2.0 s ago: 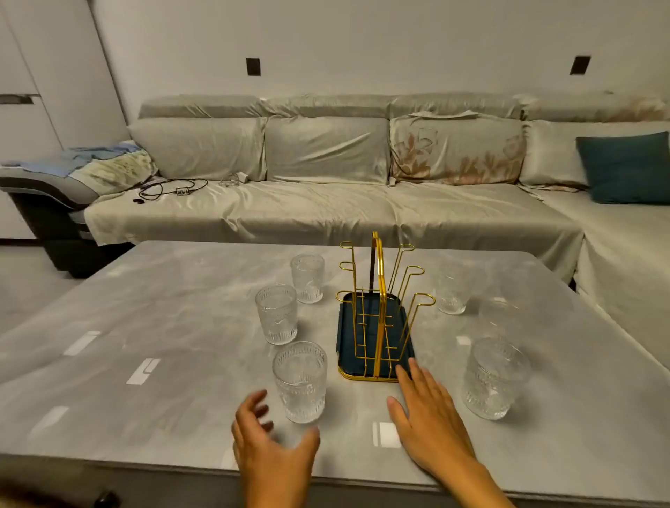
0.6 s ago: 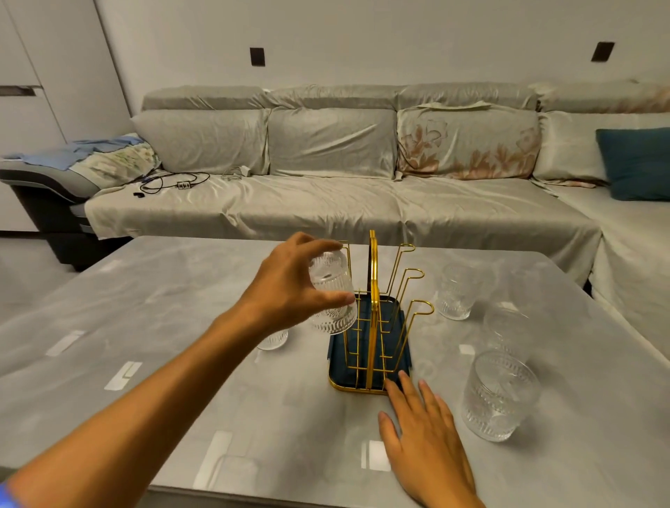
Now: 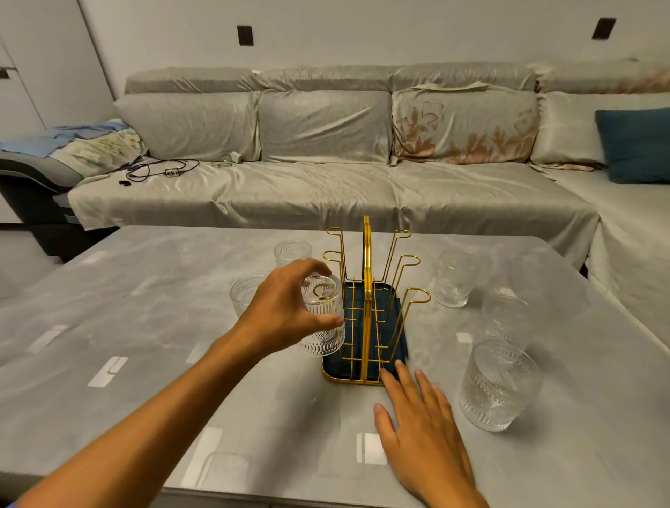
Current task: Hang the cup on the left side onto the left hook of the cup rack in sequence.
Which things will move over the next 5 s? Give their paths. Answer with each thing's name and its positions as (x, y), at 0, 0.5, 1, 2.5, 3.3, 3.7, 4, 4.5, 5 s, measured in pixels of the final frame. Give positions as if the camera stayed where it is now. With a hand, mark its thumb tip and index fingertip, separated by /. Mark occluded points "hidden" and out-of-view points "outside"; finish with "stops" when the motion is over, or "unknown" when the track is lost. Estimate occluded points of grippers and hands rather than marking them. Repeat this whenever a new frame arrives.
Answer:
clear ribbed glass cup: (247, 299) (247, 299) (236, 271) (334, 262) (326, 265) stops
clear ribbed glass cup: (293, 258) (293, 258) (293, 258) (293, 258) (293, 258) (293, 259) (280, 217) (326, 209) (334, 232)
left hand: (345, 318)/(329, 271) (259, 322)/(226, 291) (262, 301)/(235, 265) (335, 272)/(343, 235) (289, 281)/(269, 263) (310, 275)/(287, 264) (296, 233)/(261, 214) (344, 208)/(320, 178) (346, 244)/(335, 220)
right hand: (377, 400)/(385, 359) (376, 397)/(385, 356) (373, 396)/(383, 356) (371, 398)/(380, 356) (371, 401)/(376, 358) (371, 385)/(380, 392) (374, 388)/(382, 400) (376, 384)/(385, 405) (378, 386)/(385, 414)

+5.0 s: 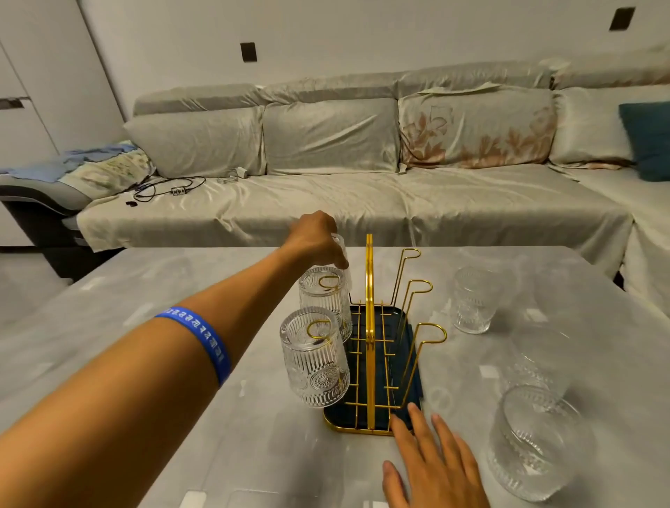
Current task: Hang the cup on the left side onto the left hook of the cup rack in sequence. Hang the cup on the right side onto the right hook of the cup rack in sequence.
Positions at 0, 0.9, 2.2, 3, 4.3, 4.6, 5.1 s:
clear ribbed glass cup: (538, 443) (538, 443) (530, 296) (428, 362) (434, 361) stops
clear ribbed glass cup: (537, 361) (537, 361) (537, 361) (537, 361) (531, 363) (539, 257) (445, 266)
left hand: (347, 267)/(335, 239) (282, 357)/(270, 333) (316, 452)/(298, 392) stops
right hand: (386, 440)/(398, 469) (389, 462)/(403, 404) (523, 286)/(574, 240) (404, 345)/(428, 302) (501, 383)/(549, 352) (544, 246)/(592, 221) (421, 249)/(441, 223)

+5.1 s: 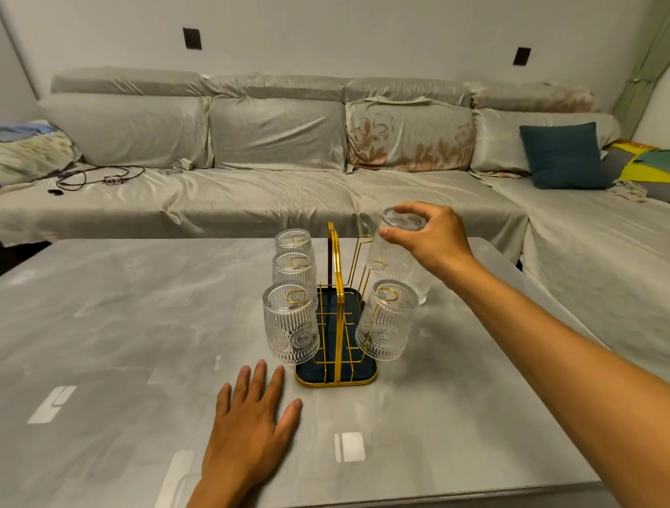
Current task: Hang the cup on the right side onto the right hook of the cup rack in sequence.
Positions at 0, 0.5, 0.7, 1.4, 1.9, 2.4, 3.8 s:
clear ribbed glass cup: (396, 244) (381, 268) (377, 271) stops
clear ribbed glass cup: (419, 283) (419, 283) (419, 283) (419, 283) (415, 278) (431, 233) (365, 245)
right hand: (379, 229)/(392, 210) (365, 259)/(375, 238) (363, 267)/(370, 246) (446, 257)/(446, 255) (398, 293)/(422, 273) (426, 230)/(450, 217) (356, 249)/(367, 227)

